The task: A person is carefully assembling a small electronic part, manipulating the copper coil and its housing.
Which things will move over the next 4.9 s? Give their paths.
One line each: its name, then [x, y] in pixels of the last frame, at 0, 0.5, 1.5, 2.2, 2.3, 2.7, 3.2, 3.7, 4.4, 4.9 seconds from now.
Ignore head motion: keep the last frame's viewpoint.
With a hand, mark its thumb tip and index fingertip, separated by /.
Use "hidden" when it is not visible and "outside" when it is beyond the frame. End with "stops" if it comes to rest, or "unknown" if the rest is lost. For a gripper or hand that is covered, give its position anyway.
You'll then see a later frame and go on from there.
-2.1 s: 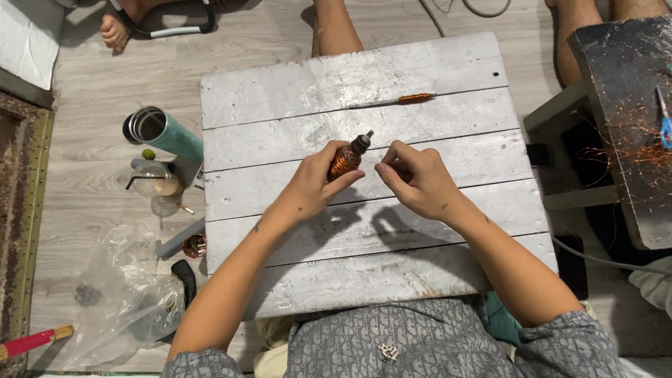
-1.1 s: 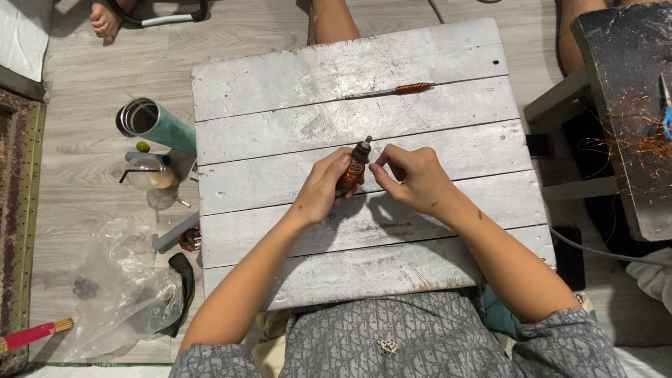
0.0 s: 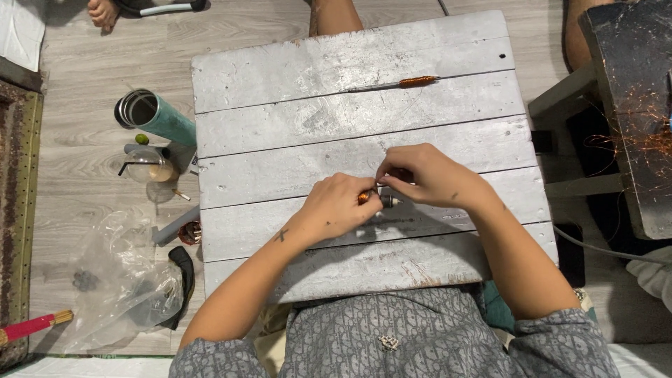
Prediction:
copper-wound motor armature: [363, 197] [350, 177] [349, 192] [352, 183] [352, 182] [349, 179] [351, 176] [346, 159] stops
left hand: [377, 199]/[369, 212] [354, 164]/[358, 183] [358, 174]/[373, 193] [354, 170]/[357, 190] [351, 170]/[357, 189] [360, 180]/[359, 188] [357, 173]/[359, 181] [343, 147]/[360, 151] [343, 136]/[354, 157] [344, 137]/[355, 154]
right hand: [381, 178]/[385, 180] [366, 173]/[365, 172] [377, 173]/[373, 173] [379, 161]/[373, 160] [383, 153]/[372, 155] [387, 147]/[380, 151] [403, 139]/[393, 138] [377, 157]/[378, 159] [382, 162]/[367, 159] [382, 154]/[371, 157]

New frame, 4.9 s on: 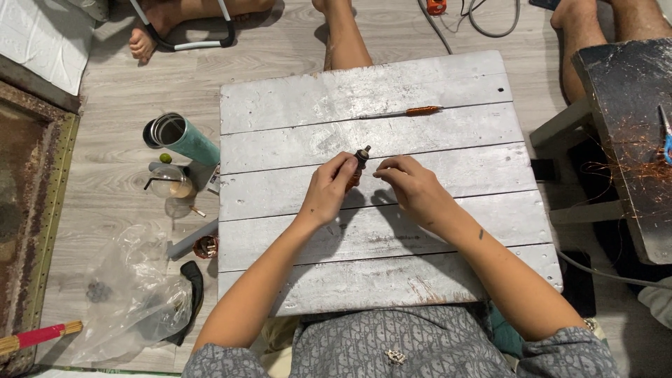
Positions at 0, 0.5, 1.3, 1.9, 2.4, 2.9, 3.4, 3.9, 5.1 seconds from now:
copper-wound motor armature: [353, 174] [355, 175] [356, 181] [362, 198] [370, 209] [370, 208] [355, 187] [345, 183] [347, 184]
left hand: [353, 157]/[363, 172] [343, 163]/[369, 165] [367, 182]/[367, 175] [377, 200]/[370, 202] [386, 213]/[369, 216] [383, 219]/[367, 208] [369, 187]/[366, 187] [356, 180]/[362, 179] [360, 182]/[366, 189]
right hand: [387, 173]/[377, 175] [374, 185]/[367, 177] [378, 185]/[379, 192] [391, 191]/[388, 199] [384, 200]/[377, 197] [384, 205]/[385, 201] [397, 174]/[389, 174] [397, 181]/[381, 181] [382, 184]/[376, 185]

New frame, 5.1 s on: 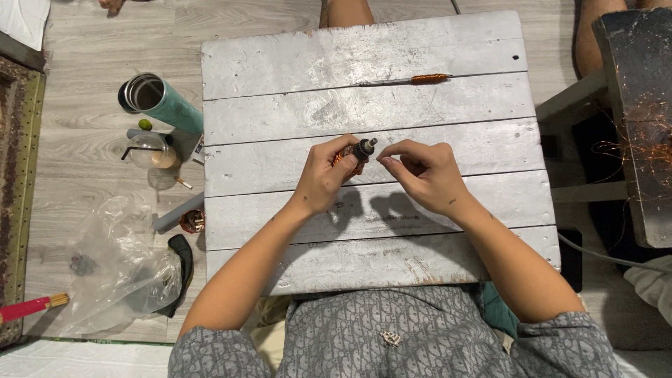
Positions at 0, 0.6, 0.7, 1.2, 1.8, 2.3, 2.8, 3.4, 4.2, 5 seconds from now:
copper-wound motor armature: [348, 158] [373, 201] [371, 195] [350, 162] [344, 163] [351, 175] [368, 196] [345, 170] [360, 199] [356, 200]
left hand: [362, 156]/[368, 164] [394, 206]/[374, 211] [391, 200]/[372, 208] [356, 158]/[360, 172] [352, 149]/[362, 162] [359, 159]/[369, 177] [384, 190]/[377, 205] [353, 153]/[357, 175] [376, 188]/[368, 210] [367, 186]/[372, 204]
right hand: [385, 158]/[379, 159] [392, 170]/[381, 167] [389, 177]/[377, 173] [382, 173]/[367, 172] [388, 160]/[377, 159] [391, 152]/[385, 154] [384, 171]/[378, 171] [380, 172]/[370, 173] [380, 180]/[377, 179] [383, 182]/[376, 185]

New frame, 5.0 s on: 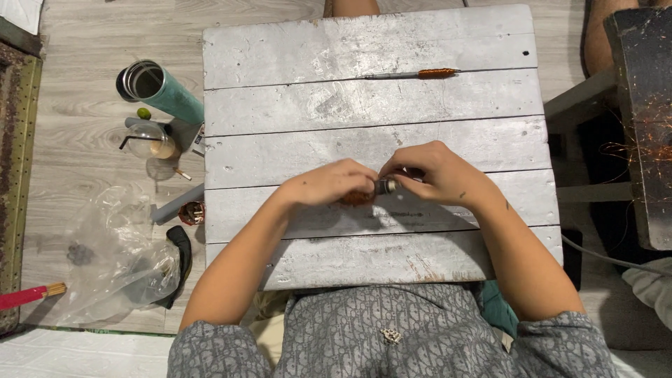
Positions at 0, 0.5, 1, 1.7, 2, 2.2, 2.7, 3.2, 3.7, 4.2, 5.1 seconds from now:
copper-wound motor armature: [360, 193] [355, 156] [366, 193] [358, 185] [350, 164] [339, 143] [355, 187] [345, 151] [332, 134] [246, 93] [273, 100]
thin metal rod wrapped with copper wire: [415, 73] [414, 86] [412, 98] [407, 105] [391, 120] [386, 122] [386, 137] [392, 138] [380, 148] [451, 101] [463, 104]
left hand: [373, 180]/[377, 198] [367, 147]/[371, 168] [382, 185]/[366, 200] [363, 190]/[373, 197] [366, 176]/[351, 177] [345, 146]/[342, 149] [373, 194]/[355, 201] [357, 153]/[356, 163] [349, 141]/[351, 145] [236, 68]/[251, 76] [277, 77]/[284, 88]
right hand: [389, 176]/[383, 179] [384, 161]/[378, 160] [382, 159]/[381, 158] [384, 148]/[377, 152] [377, 165]/[374, 169] [374, 164]/[369, 166] [383, 165]/[374, 165] [374, 163]/[365, 161] [390, 144]/[375, 139] [459, 105]/[444, 83] [460, 101]/[469, 102]

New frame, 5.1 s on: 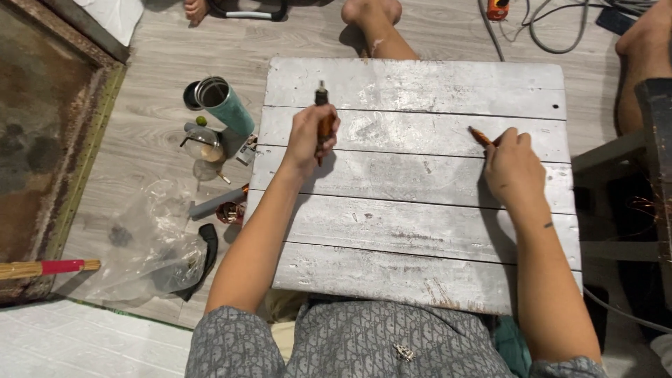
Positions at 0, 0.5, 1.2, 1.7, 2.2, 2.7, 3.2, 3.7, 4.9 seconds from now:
copper-wound motor armature: [322, 124] [391, 178] [390, 188] [379, 168] [384, 219] [374, 182] [383, 186] [389, 225] [383, 178]
thin metal rod wrapped with copper wire: [495, 149] [500, 156] [500, 156] [500, 156] [500, 156] [500, 156] [494, 168] [477, 177] [452, 174]
left hand: [330, 105]/[334, 115] [406, 190]/[396, 189] [403, 197]/[382, 195] [395, 176]/[386, 176] [392, 240]/[387, 229] [390, 203]/[394, 197] [395, 199]/[388, 191] [399, 241]/[392, 234] [396, 190]/[386, 183]
right hand: [492, 146]/[500, 149] [402, 191]/[387, 161] [412, 192]/[407, 190] [410, 187]/[401, 178] [405, 192]/[405, 189] [406, 184]/[400, 184] [407, 198]/[413, 204] [414, 182]/[414, 190] [407, 192]/[404, 194]

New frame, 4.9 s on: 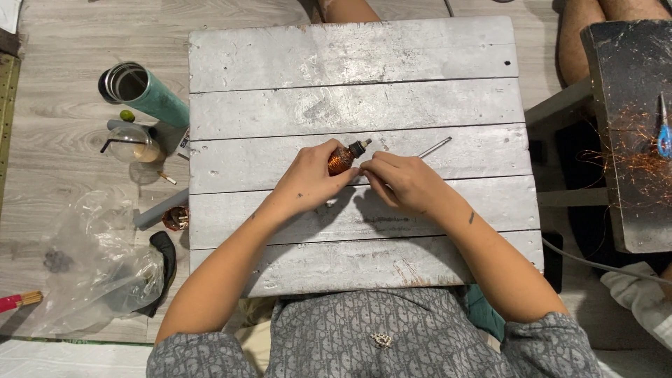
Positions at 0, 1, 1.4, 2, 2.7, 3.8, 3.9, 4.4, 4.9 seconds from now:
copper-wound motor armature: [340, 160] [354, 202] [338, 164] [318, 141] [269, 112] [262, 109] [258, 108] [258, 105] [214, 92]
thin metal rod wrapped with copper wire: [420, 156] [420, 156] [420, 156] [395, 153] [410, 118] [455, 101] [455, 98] [500, 109] [473, 133]
left hand: [356, 171]/[345, 164] [362, 221]/[352, 212] [349, 173]/[341, 171] [341, 144]/[335, 148] [263, 88]/[278, 98] [254, 85]/[269, 96] [251, 85]/[266, 93] [252, 86]/[268, 94] [203, 69]/[219, 78]
right hand: [368, 171]/[365, 174] [371, 166]/[367, 170] [365, 178]/[364, 181] [374, 180]/[370, 148] [418, 119]/[407, 98] [449, 88]/[445, 90] [451, 86]/[442, 86] [484, 78]/[491, 67] [450, 135]/[436, 113]

